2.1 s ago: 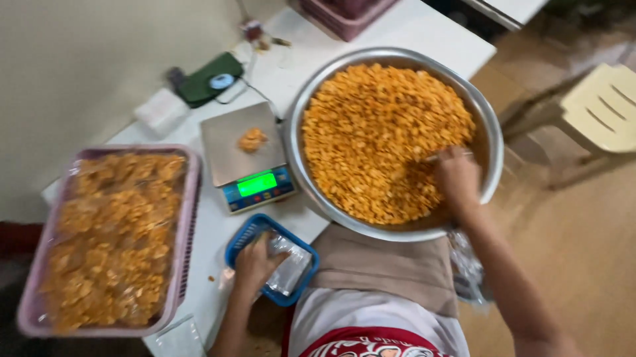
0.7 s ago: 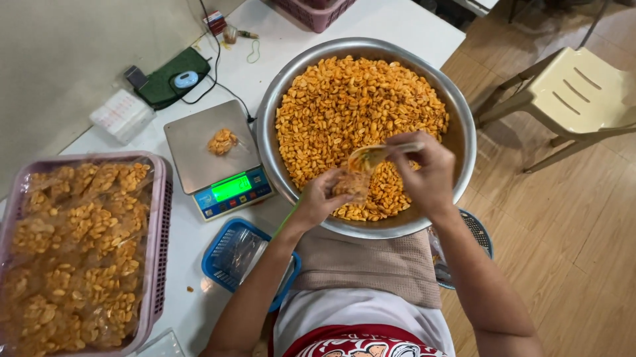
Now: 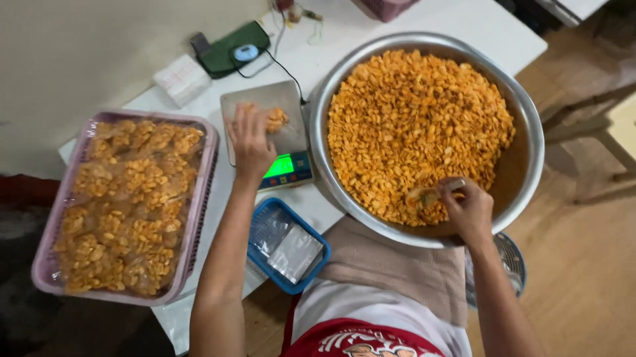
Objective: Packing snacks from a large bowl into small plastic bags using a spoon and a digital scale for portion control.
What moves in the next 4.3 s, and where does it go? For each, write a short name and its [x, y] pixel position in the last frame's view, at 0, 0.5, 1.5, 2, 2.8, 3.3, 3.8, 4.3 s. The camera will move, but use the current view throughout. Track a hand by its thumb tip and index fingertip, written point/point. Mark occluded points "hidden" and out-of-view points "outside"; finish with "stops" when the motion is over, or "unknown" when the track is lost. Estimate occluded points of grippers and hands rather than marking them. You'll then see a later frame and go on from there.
cream soup spoon: [433, 193] [433, 201] [434, 201] [429, 200] [420, 187] [437, 165] [448, 162] [451, 162]
small clear snack bag: [276, 120] [355, 164] [335, 169] [129, 210] hidden hidden hidden hidden
small clear snack bag: hidden hidden hidden hidden [306, 220] [393, 190] [414, 187] [412, 182]
left hand: [266, 135]/[264, 114] [350, 149]/[357, 152] [322, 176]/[327, 169] [175, 205]/[150, 193] [311, 215]/[309, 201] [397, 189]/[398, 181] [408, 198]/[415, 180] [407, 199]/[413, 173]
right hand: [441, 187]/[441, 185] [438, 197]/[440, 193] [442, 191]/[439, 191] [439, 191]/[437, 193] [417, 187]/[417, 183] [447, 163]/[450, 157] [465, 161]/[465, 156] [466, 157]/[468, 152]

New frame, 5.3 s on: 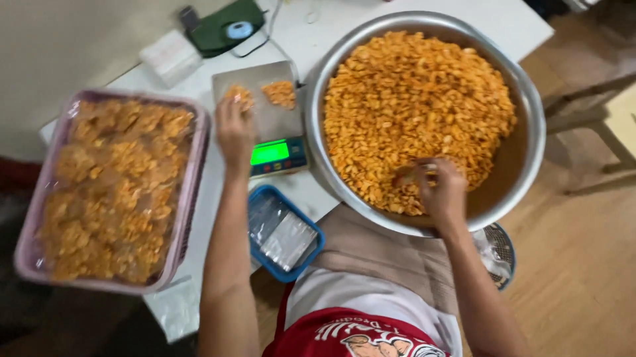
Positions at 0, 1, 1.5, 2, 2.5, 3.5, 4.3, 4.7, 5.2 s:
cream soup spoon: [415, 174] [460, 166] [459, 165] [456, 182] [458, 162] [445, 160] [461, 155] [424, 182] [425, 192]
small clear snack bag: [238, 98] [396, 183] [395, 182] [82, 104] hidden hidden hidden hidden hidden
small clear snack bag: [279, 94] [279, 94] [279, 94] [279, 94] [279, 94] [279, 94] [279, 94] [279, 94] [300, 120]
small clear snack bag: hidden hidden hidden hidden hidden [369, 183] [374, 158] [239, 93] [242, 98]
left hand: [244, 108]/[241, 105] [391, 204]/[403, 170] [390, 197]/[397, 171] [89, 111]/[92, 106] [197, 153]/[184, 152] [373, 190]/[371, 186] [371, 150]/[375, 150] [260, 111]/[263, 94] [293, 103]/[291, 100]
right hand: [421, 169]/[421, 163] [480, 155]/[484, 153] [480, 155]/[482, 154] [468, 174]/[471, 168] [476, 149]/[474, 160] [449, 153]/[451, 145] [481, 146]/[484, 142] [433, 176]/[433, 170] [435, 186]/[436, 182]

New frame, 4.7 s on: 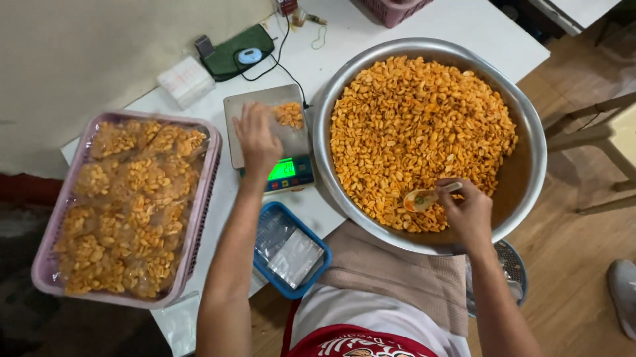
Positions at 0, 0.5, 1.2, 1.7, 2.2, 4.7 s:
cream soup spoon: [429, 196] [431, 207] [431, 205] [439, 200] [447, 196] [431, 205]
small clear snack bag: [288, 115] [309, 136] [405, 189] [418, 206] [409, 211] hidden
left hand: [270, 128]/[273, 112] [302, 121]/[301, 117] [406, 184]/[410, 176] [428, 187]/[424, 186] [408, 192]/[418, 195] [295, 233]/[277, 214]
right hand: [439, 191]/[439, 185] [441, 201]/[441, 196] [441, 199]/[439, 195] [437, 198]/[439, 197] stops

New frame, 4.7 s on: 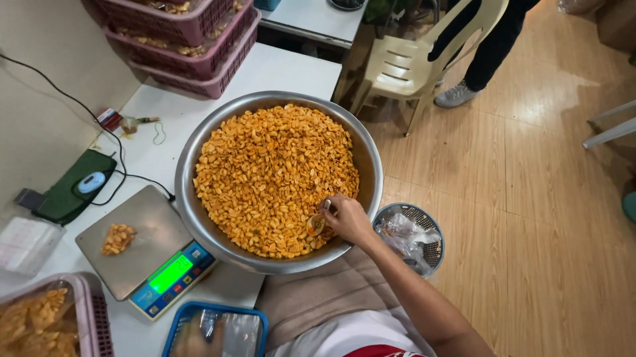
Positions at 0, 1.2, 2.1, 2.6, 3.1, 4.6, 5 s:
cream soup spoon: [319, 219] [305, 220] [294, 190] [316, 198] [318, 225] [319, 221] [333, 153]
small clear snack bag: [118, 238] [118, 238] [118, 238] [118, 238] [123, 256] outside hidden
small clear snack bag: hidden [262, 249] [289, 225] [156, 208] [146, 213] stops
left hand: [229, 319]/[204, 312] [254, 243]/[254, 236] [293, 225]/[289, 210] [165, 203]/[165, 203] [109, 255]/[111, 253] outside [232, 322]/[216, 322]
right hand: [324, 212]/[324, 212] [300, 220]/[301, 217] [306, 178]/[303, 174] [323, 182]/[322, 181] [321, 214]/[319, 210] [321, 208]/[323, 206] [335, 150]/[335, 150]

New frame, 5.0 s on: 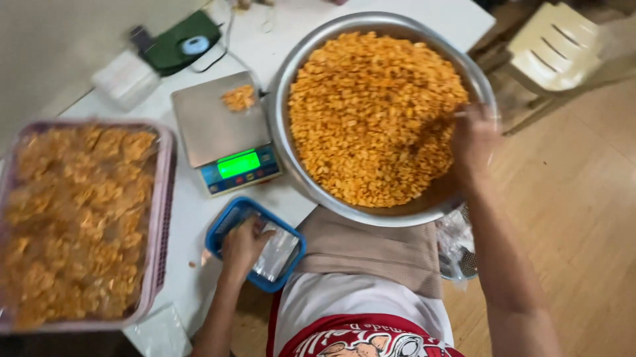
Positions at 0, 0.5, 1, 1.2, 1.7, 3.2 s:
cream soup spoon: [447, 121] [382, 179] [384, 155] [383, 154] [418, 141] [428, 141]
small clear snack bag: hidden [287, 218] [355, 182] [366, 171] [350, 169] [185, 116]
left hand: [275, 234]/[261, 227] [289, 218]/[289, 212] [364, 183]/[358, 172] [367, 183]/[365, 156] [351, 167]/[351, 161] [266, 235]/[250, 229]
right hand: [453, 119]/[452, 119] [381, 174]/[380, 172] [395, 149]/[393, 145] [396, 153]/[392, 149] [439, 130]/[443, 128] [429, 141]/[435, 142]

